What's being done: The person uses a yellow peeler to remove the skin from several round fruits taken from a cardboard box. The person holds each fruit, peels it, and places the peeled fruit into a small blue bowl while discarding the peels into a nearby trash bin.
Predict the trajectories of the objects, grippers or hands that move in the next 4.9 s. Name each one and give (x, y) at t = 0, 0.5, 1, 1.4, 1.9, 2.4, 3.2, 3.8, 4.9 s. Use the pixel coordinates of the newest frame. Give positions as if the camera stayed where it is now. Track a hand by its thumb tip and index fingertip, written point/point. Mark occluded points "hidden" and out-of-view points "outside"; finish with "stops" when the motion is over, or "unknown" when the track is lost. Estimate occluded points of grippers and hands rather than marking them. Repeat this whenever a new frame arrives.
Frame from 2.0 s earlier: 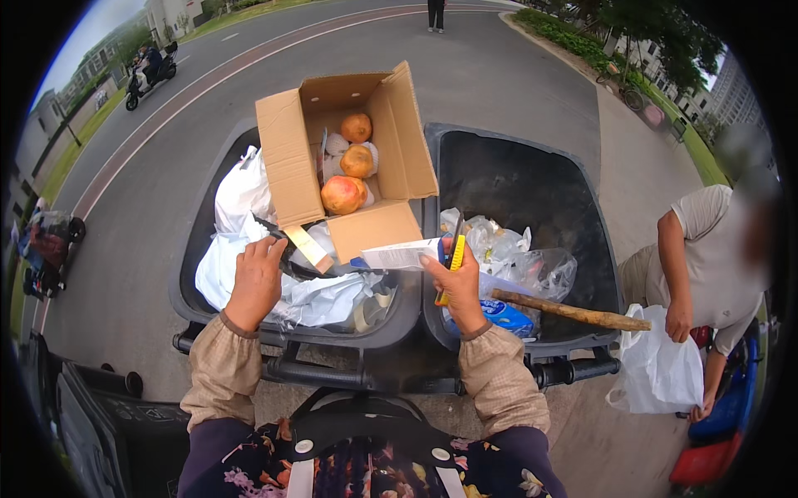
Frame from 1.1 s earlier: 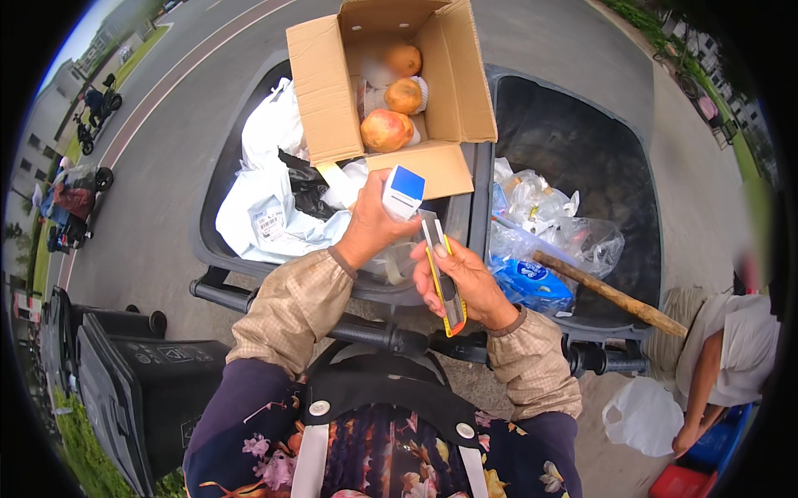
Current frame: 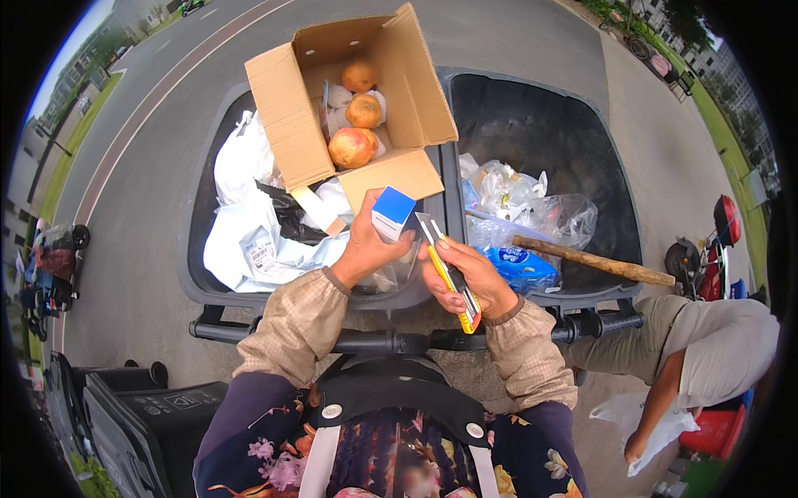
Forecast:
yellow utility knife: (450, 275) (454, 316) (460, 334) (461, 336) (464, 335) stops
blue and white small carton: (391, 213) (416, 235) (421, 246) stops
left hand: (411, 235)/(394, 198) (428, 261)/(420, 222) (430, 268)/(425, 227) (422, 270)/(422, 227) stops
right hand: (443, 242)/(421, 255) (455, 281)/(434, 289) (461, 297)/(440, 306) stops

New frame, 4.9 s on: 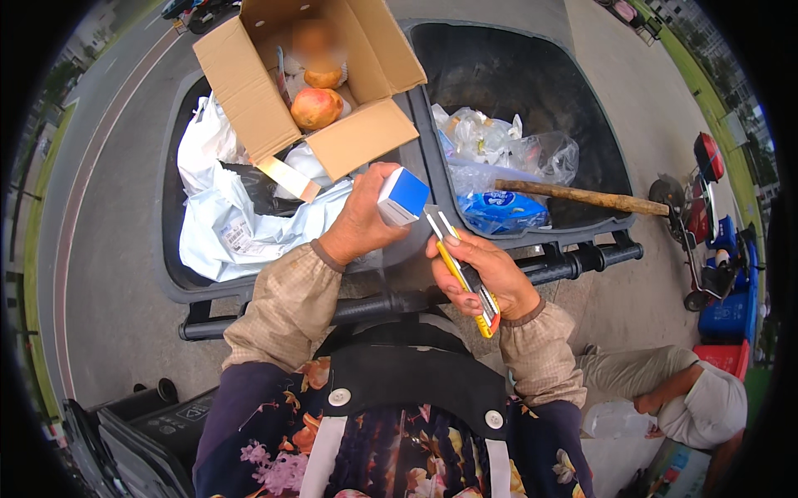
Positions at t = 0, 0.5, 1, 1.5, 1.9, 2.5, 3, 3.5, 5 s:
yellow utility knife: (464, 273) (481, 278) (442, 202) (460, 168) (439, 189) (574, 383) (535, 430) (540, 405) (519, 337)
blue and white small carton: (403, 197) (431, 231) (389, 168) (414, 178) (392, 176) (591, 342) (551, 417) hidden hidden
long yellow carton: (289, 178) (289, 178) (289, 178) (289, 178) hidden hidden hidden hidden (497, 253)
crumpled clear plastic wrapper: hidden hidden hidden hidden hidden (380, 141) (471, 154) hidden hidden
left hand: (407, 224)/(402, 177) (424, 237)/(431, 204) (400, 193)/(388, 167) (415, 210)/(410, 172) (381, 190)/(388, 165) (393, 152)/(394, 154) (475, 136)/(470, 133) (453, 216)/(464, 197) (519, 221)/(521, 234)
right hand: (453, 238)/(434, 254) (489, 234)/(477, 267) (411, 197)/(421, 173) (417, 173)/(433, 162) (420, 168)/(412, 161) (599, 372)/(596, 370) (547, 425)/(544, 421) (550, 399)/(545, 400) (517, 348)/(525, 323)

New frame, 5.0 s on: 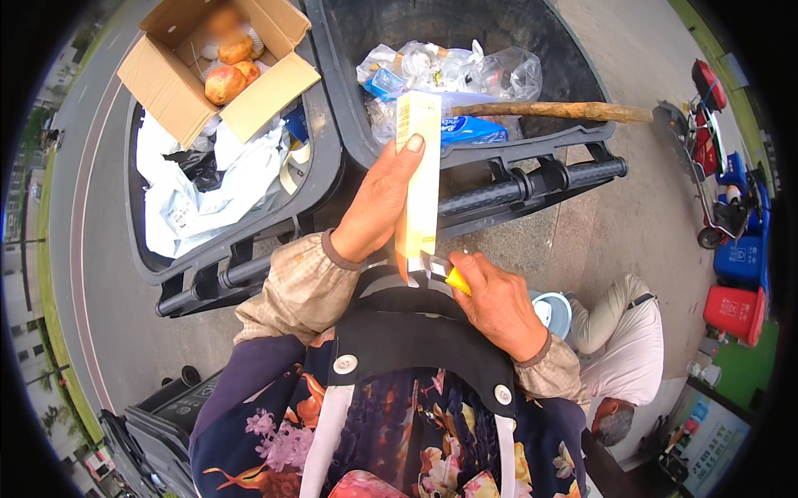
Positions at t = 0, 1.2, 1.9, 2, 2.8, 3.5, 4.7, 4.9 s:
yellow utility knife: (454, 276) (465, 238) (470, 239) (464, 235) (498, 252) (517, 151) (530, 197) (505, 205)
long yellow carton: (418, 181) (446, 172) (453, 165) (450, 163) (429, 182) (485, 97) (452, 145) (453, 152)
left hand: (414, 138)/(434, 154) (458, 230)/(457, 193) (438, 241)/(420, 240) (436, 239)/(420, 238) (431, 252)/(429, 248) (428, 134)/(411, 99) (466, 62)/(465, 67) (462, 72)/(455, 73)
right hand: (455, 289)/(456, 260) (469, 252)/(470, 208) (472, 252)/(466, 208) (471, 252)/(465, 207) (465, 245)/(449, 203) (527, 172)/(516, 115) (531, 208)/(504, 151) (518, 214)/(501, 159)

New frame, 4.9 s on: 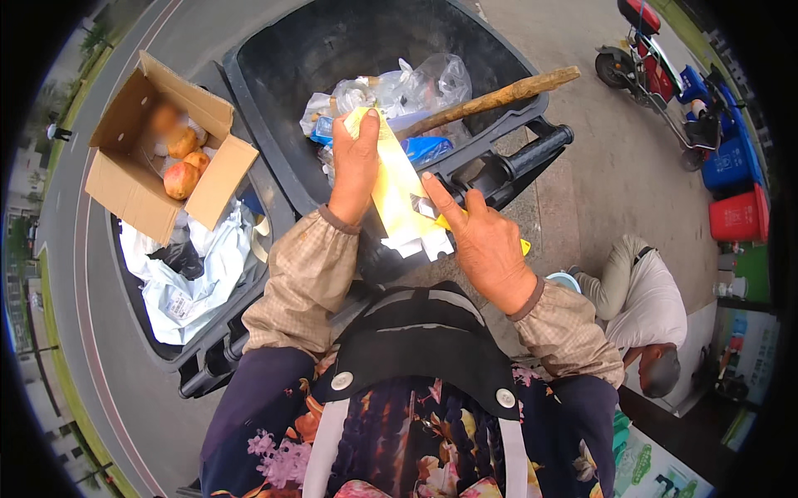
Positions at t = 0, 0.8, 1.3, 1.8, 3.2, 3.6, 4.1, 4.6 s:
yellow utility knife: (449, 220) (525, 257) (487, 247) (482, 228) (453, 76) (398, 120) (418, 201) (434, 200)
long yellow carton: (395, 183) (422, 217) (435, 204) (458, 194) (297, 231) (313, 198) (387, 148) (394, 156)
left hand: (372, 110)/(370, 111) (429, 135)/(423, 136) (421, 130)/(421, 128) (468, 228)/(456, 173) (287, 261)/(305, 235) (312, 223)/(303, 193) (386, 194)/(376, 175) (415, 207)/(409, 176)
right hand: (468, 223)/(429, 180) (492, 263)/(499, 213) (448, 252)/(461, 241) (464, 225)/(467, 228) (440, 54)/(433, 58) (360, 117)/(366, 110) (422, 209)/(428, 192) (446, 205)/(445, 192)

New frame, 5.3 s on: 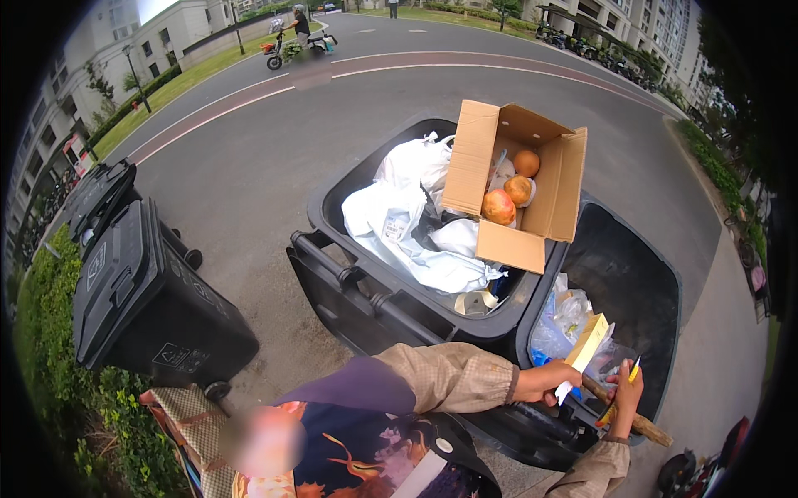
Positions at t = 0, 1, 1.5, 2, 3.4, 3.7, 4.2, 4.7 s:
yellow utility knife: (627, 380) (583, 367) (631, 374) (610, 343) outside outside outside (474, 481)
long yellow carton: (583, 352) (563, 357) (564, 375) (533, 360) (483, 477) (487, 476) (486, 466) (496, 473)
left hand: (579, 382)/(576, 377) (552, 381)/(556, 372) (541, 375)/(551, 398) (520, 375)/(524, 365) (483, 486)/(503, 478) (457, 481)/(487, 466) (455, 467)/(481, 450) (468, 473)/(495, 457)
right hand: (621, 361)/(629, 356) (577, 354)/(573, 359) (622, 367)/(627, 372) (600, 343)/(610, 340) (495, 482)/(498, 487) (491, 492)/(507, 479) (492, 489)/(500, 487) (468, 490)/(479, 488)

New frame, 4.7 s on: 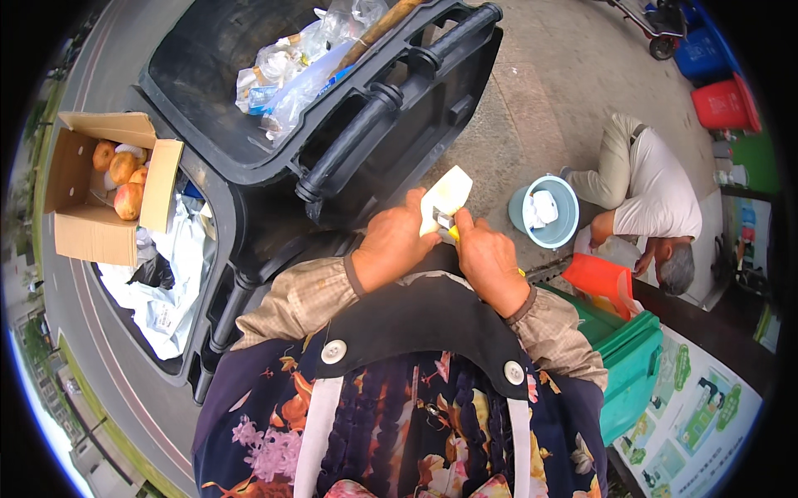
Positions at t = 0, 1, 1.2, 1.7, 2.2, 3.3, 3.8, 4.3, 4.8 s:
yellow utility knife: (451, 229) (461, 205) (513, 192) (514, 140) (311, 17) (332, 81) (380, 77) (405, 79) (405, 114)
long yellow carton: (445, 199) (427, 197) (436, 223) (414, 183) (222, 128) (269, 128) (336, 114) (352, 117) (386, 171)
clear plastic film strip: hidden hidden (493, 172) (470, 106) hidden hidden hidden hidden hidden
left hand: (435, 238)/(420, 198) (422, 248)/(444, 218) (415, 267)/(448, 237) (397, 251)/(414, 192) (235, 170)/(207, 155) (260, 140)/(299, 127) (321, 125)/(325, 116) (257, 94)/(249, 81) (359, 136)/(361, 105)
right hand: (463, 237)/(463, 224) (445, 208)/(441, 175) (487, 187)/(487, 157) (510, 104)/(507, 98) (276, 11)/outside (283, 78)/(295, 74) (326, 72)/(343, 64) (370, 62)/(364, 63) (378, 145)/(379, 123)

